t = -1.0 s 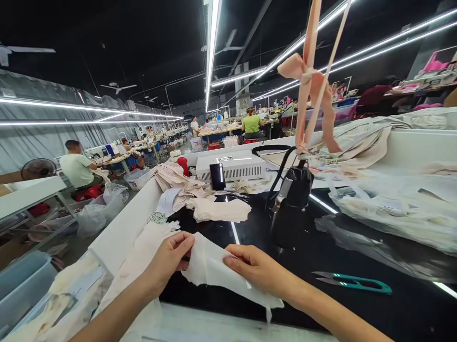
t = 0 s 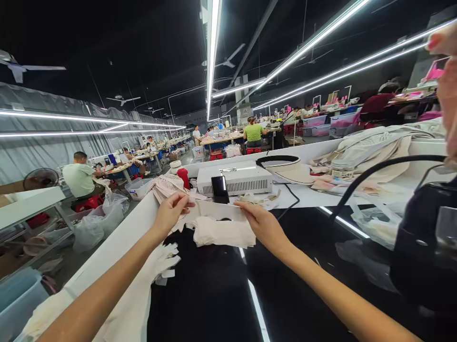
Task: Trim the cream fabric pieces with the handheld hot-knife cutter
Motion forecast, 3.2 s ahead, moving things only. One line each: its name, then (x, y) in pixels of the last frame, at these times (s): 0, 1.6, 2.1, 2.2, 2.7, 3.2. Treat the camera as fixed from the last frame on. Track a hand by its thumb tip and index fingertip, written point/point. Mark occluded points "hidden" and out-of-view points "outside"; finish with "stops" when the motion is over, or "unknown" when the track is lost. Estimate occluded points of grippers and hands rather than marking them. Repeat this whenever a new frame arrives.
cream fabric piece: (216, 210) (211, 228) (218, 231) stops
cream fabric piece: (137, 294) (137, 294) (121, 336) (125, 332) stops
left hand: (194, 199)/(190, 206) (218, 232)/(214, 214) (161, 246)/(160, 239) (155, 251)/(153, 244) (146, 265)/(142, 258) (149, 256)/(145, 252)

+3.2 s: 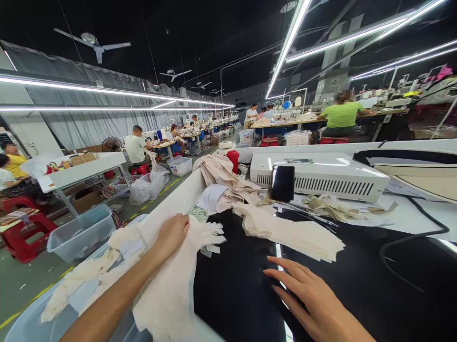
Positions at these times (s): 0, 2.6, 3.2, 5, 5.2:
cream fabric piece: (171, 280) hidden hidden (277, 287) (268, 310)
left hand: (193, 227)/(190, 222) (271, 297)/(270, 286) unknown

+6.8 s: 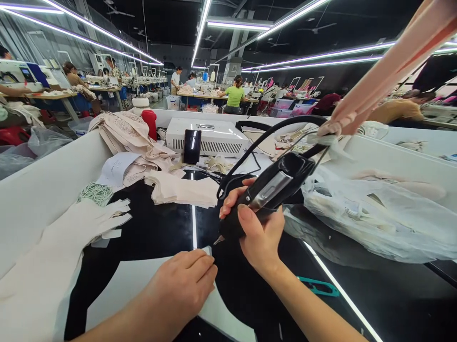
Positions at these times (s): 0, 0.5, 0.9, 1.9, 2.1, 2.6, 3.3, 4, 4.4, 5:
black handheld hot-knife cutter: (264, 195) (266, 196) (259, 197) (260, 196) (271, 192) (259, 197) (255, 199) (258, 198) (327, 227) (323, 237)
cream fabric piece: (189, 290) (187, 287) (186, 289) (183, 287) (183, 288) (183, 288) (181, 289) (176, 288) (154, 270) (154, 269)
left hand: (215, 272)/(217, 268) (212, 275)/(216, 268) (210, 277)/(213, 266) (201, 277)/(210, 266) (202, 279)/(210, 266) (201, 279)/(211, 266) (204, 280)/(209, 265) (199, 271)/(205, 261) (209, 285)/(214, 274) (221, 310)/(219, 287)
right hand: (237, 202)/(244, 185) (241, 206)/(242, 186) (234, 207)/(238, 188) (233, 204)/(237, 187) (240, 202)/(243, 184) (230, 204)/(235, 189) (224, 211)/(230, 190) (228, 206)/(235, 187) (286, 242)/(281, 209) (288, 255)/(280, 218)

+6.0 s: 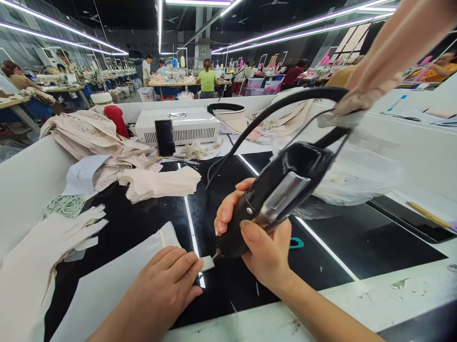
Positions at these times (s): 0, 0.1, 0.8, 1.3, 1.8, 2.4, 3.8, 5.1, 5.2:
black handheld hot-knife cutter: (277, 197) (284, 198) (277, 205) (276, 205) (277, 203) (271, 199) (254, 192) (262, 202) (259, 198)
cream fabric piece: (136, 266) (135, 266) (132, 265) (132, 265) (133, 265) (130, 266) (129, 266) (126, 267) (122, 265)
left hand: (202, 282)/(204, 263) (202, 282)/(203, 263) (188, 264)/(199, 260) (183, 262)/(198, 262) (179, 262)/(198, 261) (185, 264)/(196, 260) (181, 263)/(195, 259) (185, 263)/(195, 258) (182, 258)/(191, 253)
right hand: (239, 218)/(239, 190) (242, 222)/(241, 191) (240, 230)/(239, 196) (239, 231)/(238, 196) (239, 226)/(239, 194) (234, 220)/(236, 191) (220, 208)/(226, 185) (223, 218)/(230, 193) (222, 215)/(230, 190)

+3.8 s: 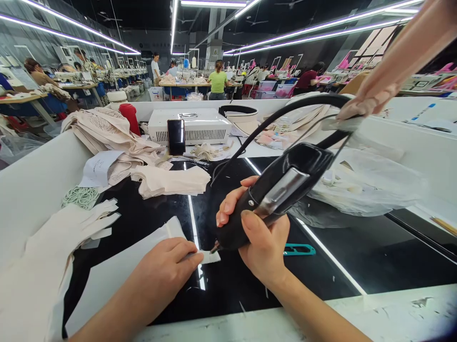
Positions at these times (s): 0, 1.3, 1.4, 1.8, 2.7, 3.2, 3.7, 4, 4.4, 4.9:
black handheld hot-knife cutter: (275, 195) (283, 205) (280, 201) (270, 184) (242, 189) (232, 185) (231, 184) (228, 184) (227, 185) (229, 195)
cream fabric piece: (139, 258) (137, 260) (134, 257) (179, 246) (163, 277) (161, 280) (157, 280) (157, 280) (156, 280) (157, 284)
left hand: (189, 261)/(204, 258) (194, 261)/(204, 257) (192, 255)/(200, 252) (178, 258)/(186, 258) (187, 263)/(196, 243) (181, 260)/(190, 248) (177, 260)/(186, 247) (178, 261)/(187, 246) (179, 261)/(189, 246) (179, 263)/(199, 233)
right hand: (239, 208)/(244, 186) (242, 218)/(247, 195) (241, 215)/(248, 191) (236, 191)/(246, 181) (213, 201)/(222, 192) (204, 203)/(216, 194) (204, 197)/(218, 191) (201, 198)/(216, 194) (200, 201)/(216, 197) (197, 214)/(212, 201)

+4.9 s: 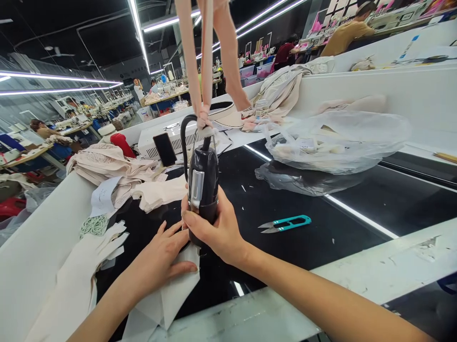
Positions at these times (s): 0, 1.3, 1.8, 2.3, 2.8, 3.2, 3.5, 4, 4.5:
black handheld hot-knife cutter: (203, 190) (200, 188) (199, 188) (207, 194) (220, 196) (236, 209) (242, 204) (201, 172) (193, 174)
cream fabric piece: (174, 290) (172, 290) (173, 289) (184, 267) (183, 273) (184, 272) (185, 274) (189, 272) (190, 273)
left hand: (191, 266)/(203, 232) (190, 263)/(200, 236) (190, 263)/(200, 236) (180, 274)/(194, 278) (163, 261)/(188, 251) (175, 247)/(192, 244) (170, 251)/(191, 247) (179, 251)/(193, 245) (179, 252)/(194, 245)
right hand: (179, 213)/(192, 200) (178, 211)/(194, 200) (178, 210)/(193, 201) (182, 216)/(199, 204) (187, 215)/(202, 205) (207, 231)/(214, 215) (214, 229)/(215, 201) (180, 187)/(191, 173) (172, 190)/(183, 176)

